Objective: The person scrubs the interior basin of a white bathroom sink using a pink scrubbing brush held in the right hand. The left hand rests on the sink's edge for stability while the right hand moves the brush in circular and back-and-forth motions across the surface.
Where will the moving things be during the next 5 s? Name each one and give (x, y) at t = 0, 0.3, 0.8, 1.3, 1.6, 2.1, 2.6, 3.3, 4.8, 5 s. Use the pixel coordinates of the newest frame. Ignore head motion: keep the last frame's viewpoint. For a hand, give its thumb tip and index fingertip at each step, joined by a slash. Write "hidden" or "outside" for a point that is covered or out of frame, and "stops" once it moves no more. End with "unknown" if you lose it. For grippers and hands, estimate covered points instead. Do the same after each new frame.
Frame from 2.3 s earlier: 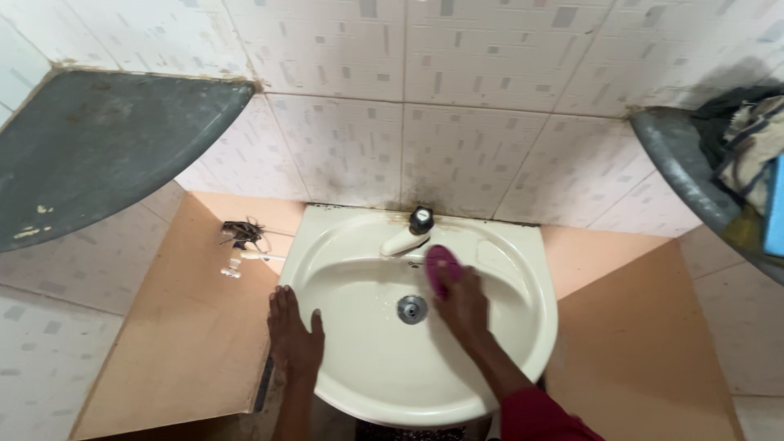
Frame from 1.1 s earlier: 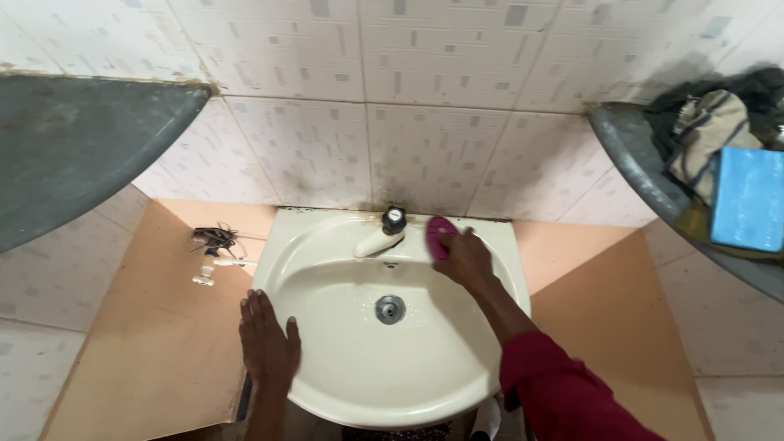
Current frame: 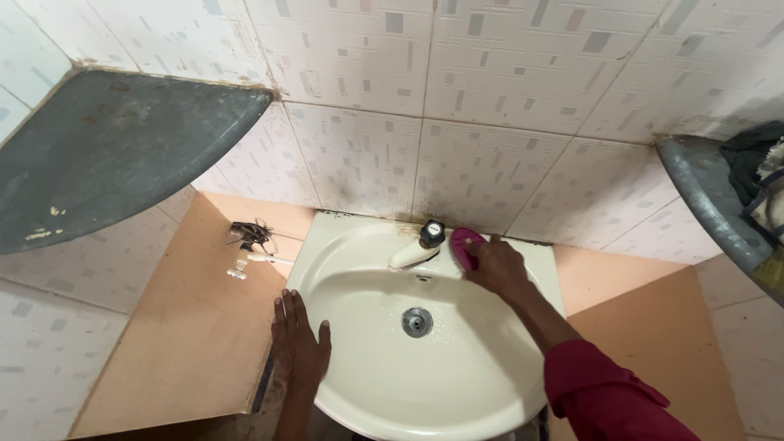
pink scrubbing brush: (467, 250) (474, 267) (464, 264) (467, 261) (444, 269) (436, 286) (478, 253) (452, 266) (500, 271) (515, 279)
left hand: (325, 323)/(292, 292) (325, 323)/(292, 292) (323, 322)/(292, 290) (322, 322)/(293, 291) (321, 322)/(291, 290) (322, 320)/(290, 290) (320, 322)/(290, 291) (320, 321)/(291, 290) (329, 309)/(299, 266) (325, 305)/(296, 262)
right hand: (464, 278)/(465, 247) (482, 296)/(476, 262) (469, 292)/(464, 265) (464, 288)/(466, 262) (447, 298)/(447, 274) (446, 312)/(438, 280) (465, 275)/(475, 252) (454, 295)/(456, 266) (497, 296)/(502, 275) (510, 304)/(516, 277)

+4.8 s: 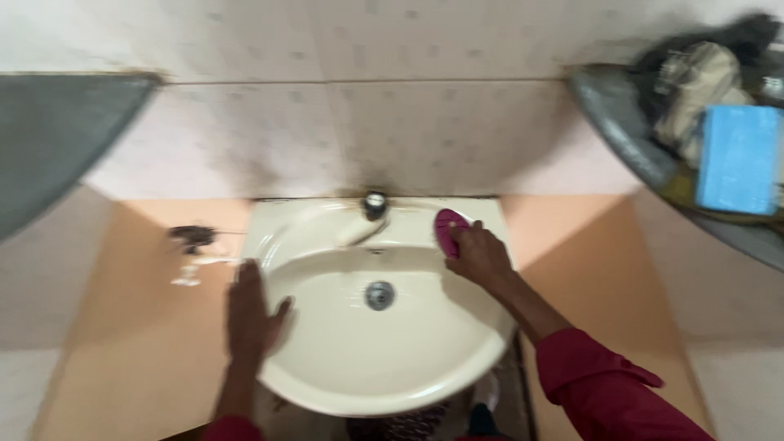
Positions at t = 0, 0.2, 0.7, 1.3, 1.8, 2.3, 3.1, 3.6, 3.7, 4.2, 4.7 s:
pink scrubbing brush: (452, 233) (467, 238) (480, 244) (476, 242) (474, 245) (472, 244) (475, 249) (473, 252) (481, 253) (465, 241) (453, 233)
right hand: (451, 258)/(454, 237) (464, 264)/(468, 237) (477, 275)/(480, 240) (473, 268)/(476, 240) (475, 273)/(475, 240) (472, 271)/(474, 247) (473, 281)/(478, 246) (475, 281)/(474, 254) (478, 284)/(483, 247) (464, 272)/(464, 236) (455, 261)/(456, 238)

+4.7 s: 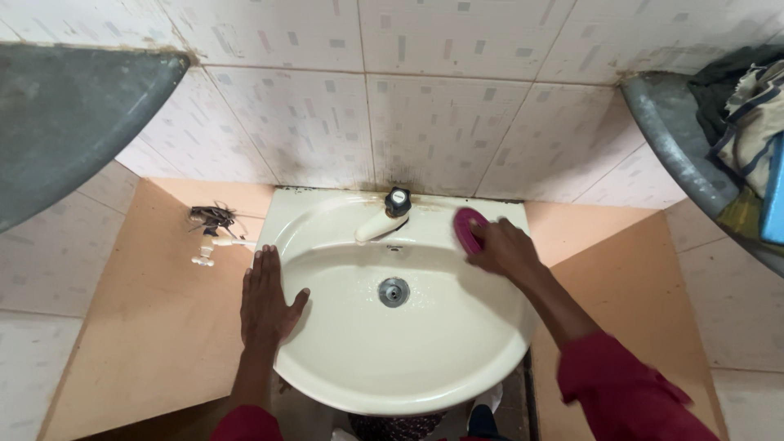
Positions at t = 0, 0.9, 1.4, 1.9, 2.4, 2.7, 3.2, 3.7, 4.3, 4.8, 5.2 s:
pink scrubbing brush: (472, 232) (467, 226) (486, 235) (482, 240) (458, 229) (478, 235) (494, 241) (492, 243) (466, 244) (445, 237) (440, 233)
right hand: (473, 262)/(474, 237) (467, 255)/(467, 224) (482, 270)/(487, 230) (483, 269)/(479, 233) (463, 261)/(456, 224) (476, 270)/(477, 229) (493, 275)/(493, 234) (492, 275)/(490, 237) (470, 276)/(464, 237) (454, 267)/(447, 235) (452, 262)/(444, 229)

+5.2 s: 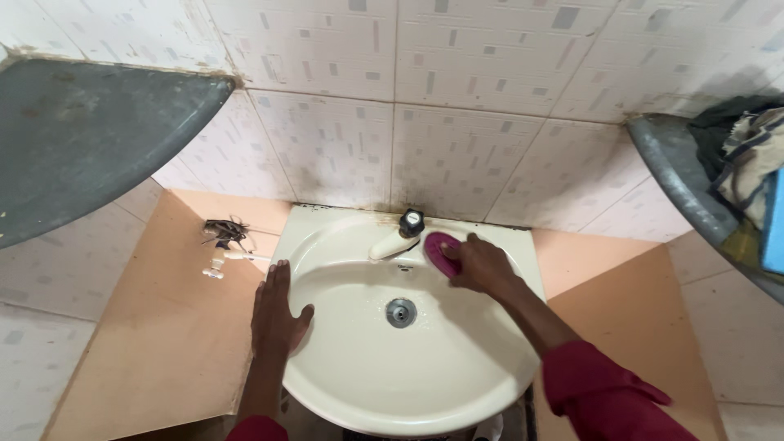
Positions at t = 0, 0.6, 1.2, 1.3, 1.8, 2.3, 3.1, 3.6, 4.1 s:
pink scrubbing brush: (445, 255) (493, 269) (479, 251) (512, 263) (512, 243) (496, 244) (515, 258) (489, 260) (477, 250)
right hand: (455, 283)/(448, 251) (489, 298)/(488, 265) (477, 280)/(482, 248) (502, 294)/(513, 262) (505, 271)/(512, 249) (500, 272)/(495, 237) (513, 288)/(510, 253) (492, 279)/(486, 258) (478, 268)/(476, 245)

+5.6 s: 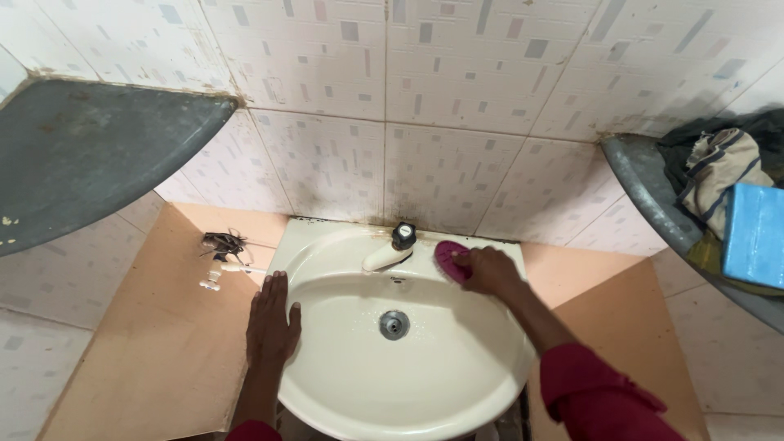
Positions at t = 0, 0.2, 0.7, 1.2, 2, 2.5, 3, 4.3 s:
pink scrubbing brush: (454, 261) (447, 252) (437, 251) (439, 258) (462, 281) (418, 275) (426, 298) (429, 303)
right hand: (465, 286)/(453, 261) (452, 270)/(443, 249) (449, 274)/(436, 240) (443, 279)/(440, 250) (463, 308)/(458, 277) (427, 301)/(418, 276) (446, 314)/(428, 298) (437, 321)/(415, 306)

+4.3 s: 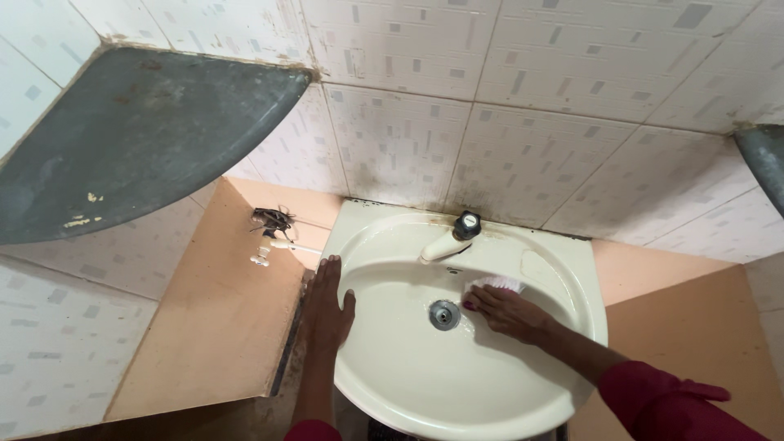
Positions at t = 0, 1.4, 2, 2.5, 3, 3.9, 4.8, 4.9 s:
pink scrubbing brush: (486, 293) (504, 322) (501, 326) (490, 350) (444, 370) (409, 351) (379, 326) (404, 303)
right hand: (493, 313)/(471, 295) (508, 342)/(513, 332) (501, 353)/(503, 337) (496, 377)/(486, 354) (448, 386)/(448, 374) (417, 365)/(417, 349) (393, 335)/(392, 319) (405, 319)/(403, 301)

